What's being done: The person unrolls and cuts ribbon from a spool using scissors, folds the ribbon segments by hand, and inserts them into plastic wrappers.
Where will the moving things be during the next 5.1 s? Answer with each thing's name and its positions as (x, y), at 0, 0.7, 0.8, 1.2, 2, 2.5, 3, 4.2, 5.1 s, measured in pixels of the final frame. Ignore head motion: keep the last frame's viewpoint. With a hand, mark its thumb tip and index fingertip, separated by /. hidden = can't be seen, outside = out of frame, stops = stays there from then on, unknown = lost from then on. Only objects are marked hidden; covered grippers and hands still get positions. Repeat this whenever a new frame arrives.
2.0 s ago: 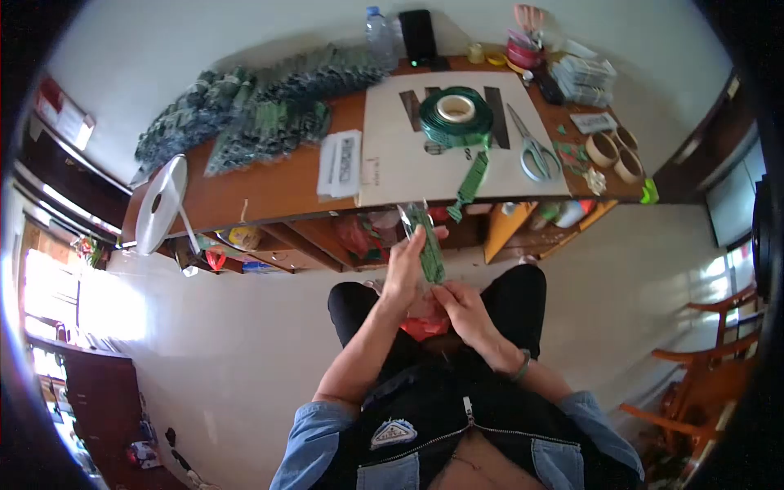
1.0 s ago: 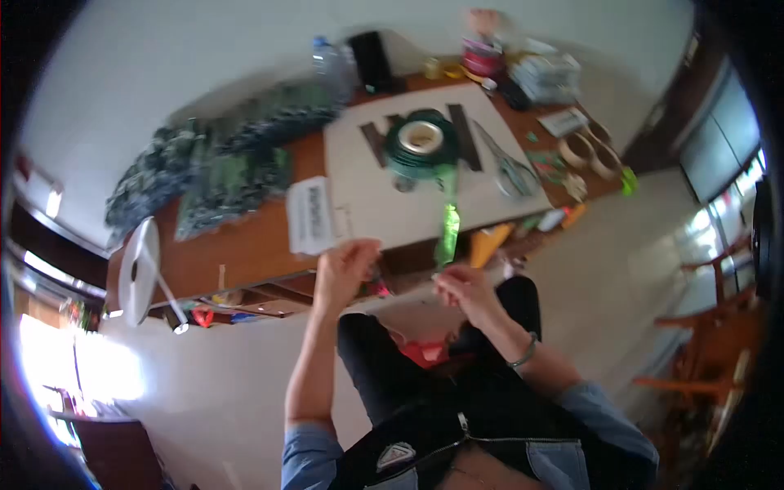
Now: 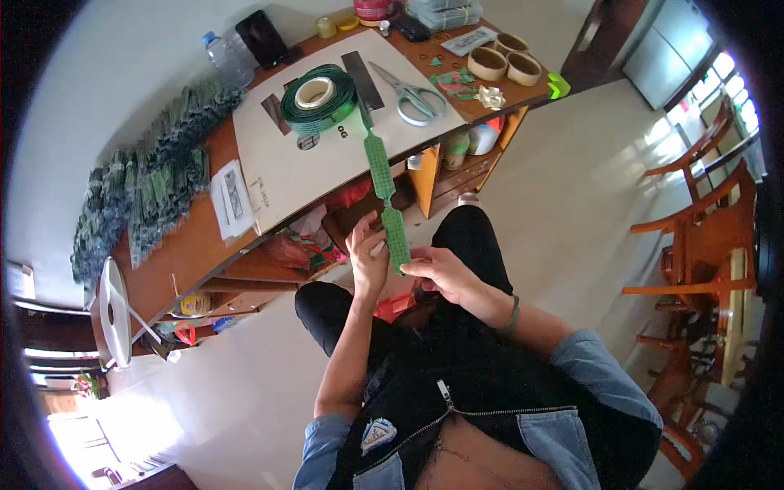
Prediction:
light blue scissors: (410, 96) (410, 96) (410, 96) (410, 96) (410, 96) (410, 96) (410, 96) (428, 215) (412, 93)
left hand: (383, 240)/(382, 228) (394, 233)/(403, 224) (392, 262)/(400, 255) (376, 213)/(390, 211) (371, 209)/(385, 207) (377, 269)/(388, 268) (384, 208)/(396, 205) (363, 275)/(378, 275) (360, 257)/(373, 250)
right hand: (404, 265)/(402, 265) (419, 228)/(414, 225) (398, 191)/(392, 195) (406, 249)/(405, 250) (402, 250)/(400, 252) (381, 180)/(373, 185) (401, 257)/(396, 256) (448, 230)/(450, 220) (360, 223)/(367, 227)

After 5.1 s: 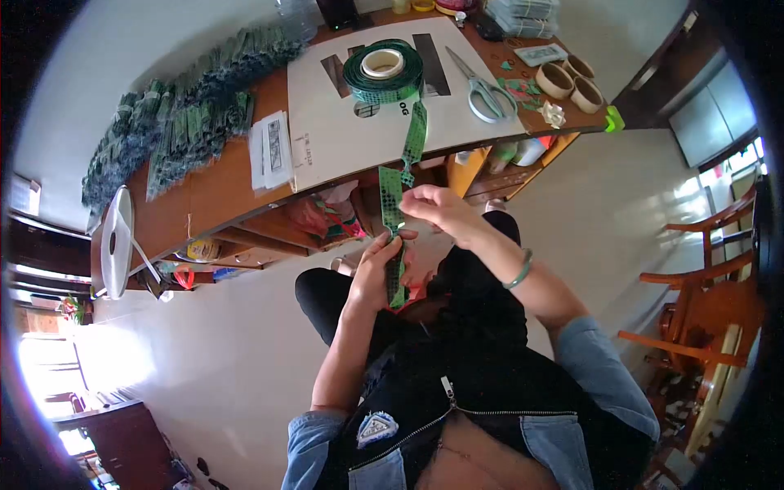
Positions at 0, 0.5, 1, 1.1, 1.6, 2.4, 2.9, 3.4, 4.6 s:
green ribbon segment: (393, 251) (394, 271) (390, 240) (395, 240) (413, 243) (401, 241) (407, 236) (410, 239) (400, 218)
clear plastic wrapper: hidden hidden hidden hidden hidden (268, 149) (271, 145) (245, 123) (374, 188)
left hand: (395, 240)/(410, 236) (390, 241)/(402, 234) (379, 226)/(384, 209) (372, 224)/(383, 208) (388, 234)/(394, 217) (384, 231)/(386, 218) (273, 162)/(265, 172) (251, 155)/(250, 166) (367, 188)/(385, 192)
right hand: (406, 205)/(409, 211) (407, 266)/(407, 252) (401, 247)/(396, 240) (403, 247)/(399, 247) (409, 226)/(410, 252) (403, 244)/(404, 255) (408, 244)/(407, 258) (414, 245)/(412, 260) (400, 221)/(395, 237)

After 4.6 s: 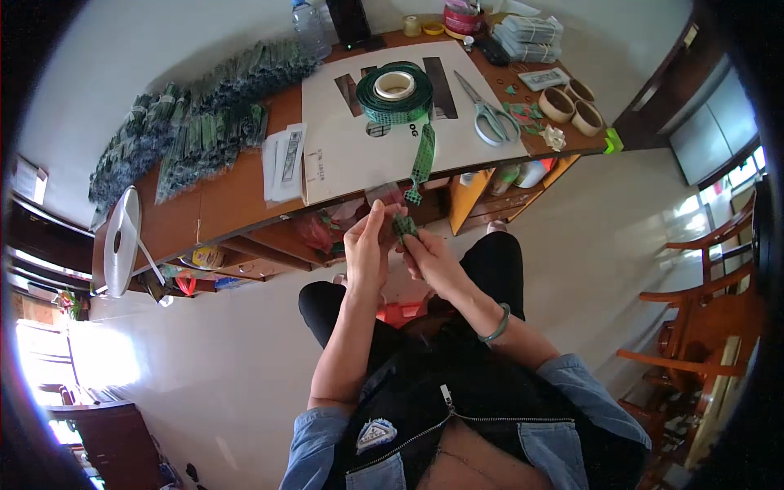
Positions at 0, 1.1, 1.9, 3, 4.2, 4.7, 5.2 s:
green ribbon segment: (407, 235) (413, 240) (414, 239) (400, 248) (205, 134) hidden hidden
clear plastic wrapper: (386, 205) (375, 200) (387, 197) (389, 231) (205, 132) hidden hidden
left hand: (378, 205)/(394, 209) (386, 206)/(393, 206) (411, 227)/(412, 231) (396, 235)/(415, 236) (196, 136)/(199, 140) (434, 248)/(438, 251) (404, 288)/(404, 285)
right hand: (407, 238)/(402, 253) (409, 238)/(404, 254) (416, 240)/(412, 226) (412, 252)/(403, 263) (431, 190)/(425, 198) (446, 267)/(444, 265) (431, 253)/(427, 252)

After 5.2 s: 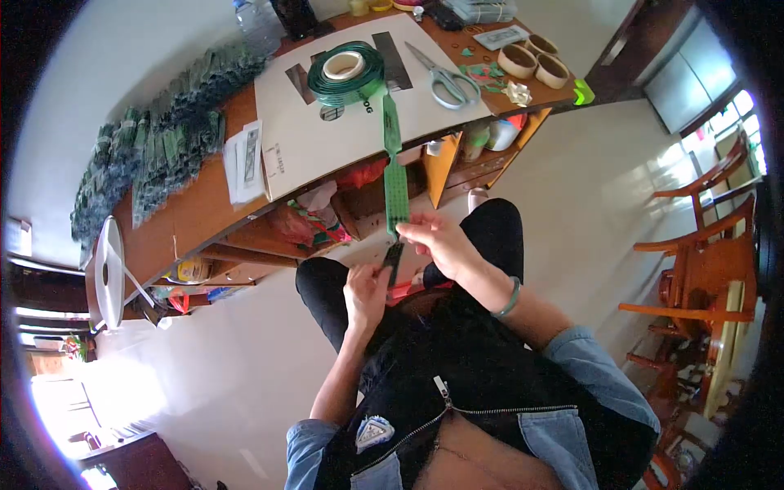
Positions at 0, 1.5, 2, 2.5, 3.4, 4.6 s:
light blue scissors: (445, 80) (445, 80) (445, 80) (445, 80) (445, 80) (452, 188)
left hand: (383, 269)/(383, 267) (385, 206)/(401, 207) (402, 244)/(412, 239) (403, 184)/(419, 187) (404, 185)/(419, 188) (369, 239)/(385, 239)
right hand: (402, 229)/(399, 229) (421, 222)/(419, 227) (417, 172)/(408, 175) (420, 248)/(418, 246) (418, 248)/(413, 249) (472, 206)/(475, 207)

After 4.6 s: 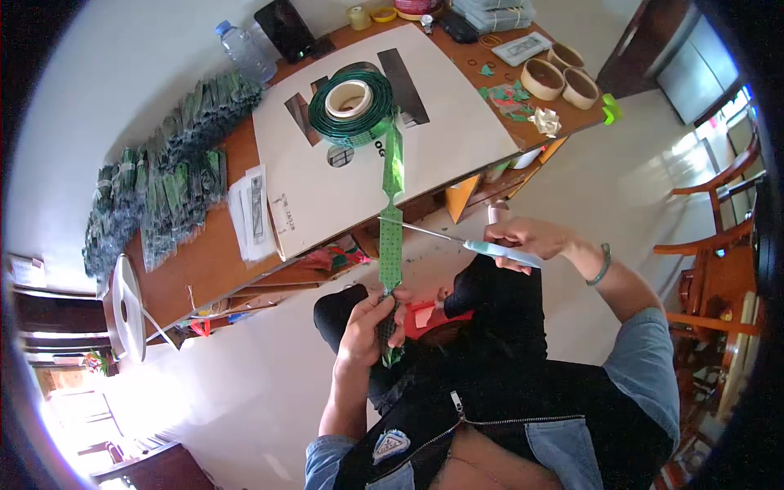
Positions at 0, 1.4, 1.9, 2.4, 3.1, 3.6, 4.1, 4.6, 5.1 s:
light blue scissors: (475, 246) (469, 115) stops
green ribbon segment: hidden (405, 330) (390, 315) (398, 306) (420, 299) (430, 303) (419, 263) (412, 272) (417, 272)
clear plastic wrapper: hidden hidden hidden hidden hidden hidden (251, 220) (257, 204) (235, 191)
left hand: (388, 298)/(405, 296) (397, 306)/(411, 294) (384, 297)/(393, 285) (371, 293)/(383, 273) (396, 297)/(399, 277) (406, 287)/(409, 272) (427, 304)/(425, 296) (248, 223)/(239, 228) (242, 217)/(241, 226)
right hand: (496, 262)/(499, 260) (413, 312)/(416, 305) (412, 315)/(406, 305) (405, 308)/(400, 309) (415, 292)/(419, 308) (418, 294)/(418, 306) (413, 259)/(402, 272) (411, 268)/(404, 282) (415, 269)/(407, 283)

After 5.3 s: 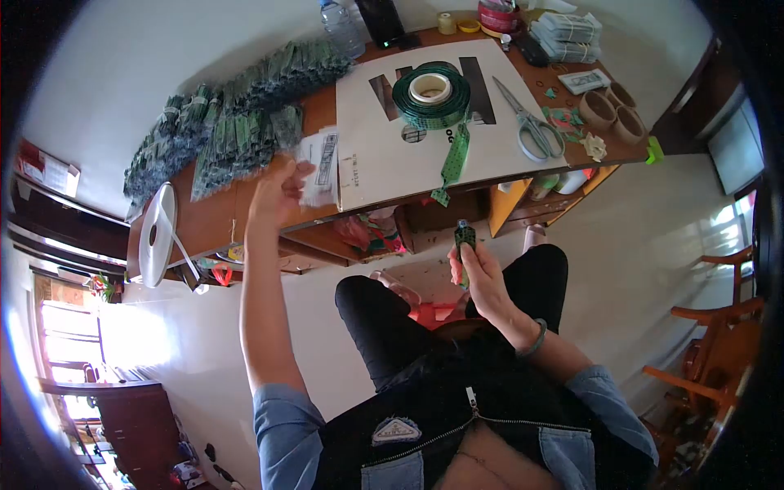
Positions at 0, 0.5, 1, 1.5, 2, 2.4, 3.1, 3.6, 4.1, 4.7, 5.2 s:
green ribbon segment: (464, 250) (424, 264) (437, 258) (443, 271) (439, 268) (442, 252) (418, 242) (238, 143) (252, 131) hidden hidden
clear plastic wrapper: (288, 132) (391, 204) (398, 219) (402, 222) (413, 236) (433, 238) (412, 236) (236, 140) (252, 129) hidden hidden
left hand: (299, 169)/(308, 173) (383, 210)/(399, 212) (409, 234)/(420, 232) (427, 239)/(434, 238) (423, 241)/(441, 238) (432, 236)/(454, 237) (427, 269)/(437, 263) (236, 159)/(236, 156) (275, 137)/(271, 134) (455, 288)/(454, 291) (453, 259)/(458, 245)
right hand: (463, 246)/(451, 257) (424, 264)/(428, 273) (433, 248)/(426, 262) (442, 260)/(436, 250) (453, 286)/(450, 306) (451, 272)/(449, 288) (435, 284)/(432, 291) (463, 229)/(461, 229) (455, 224)/(452, 228) (470, 231)/(463, 236) (469, 289)/(468, 288)

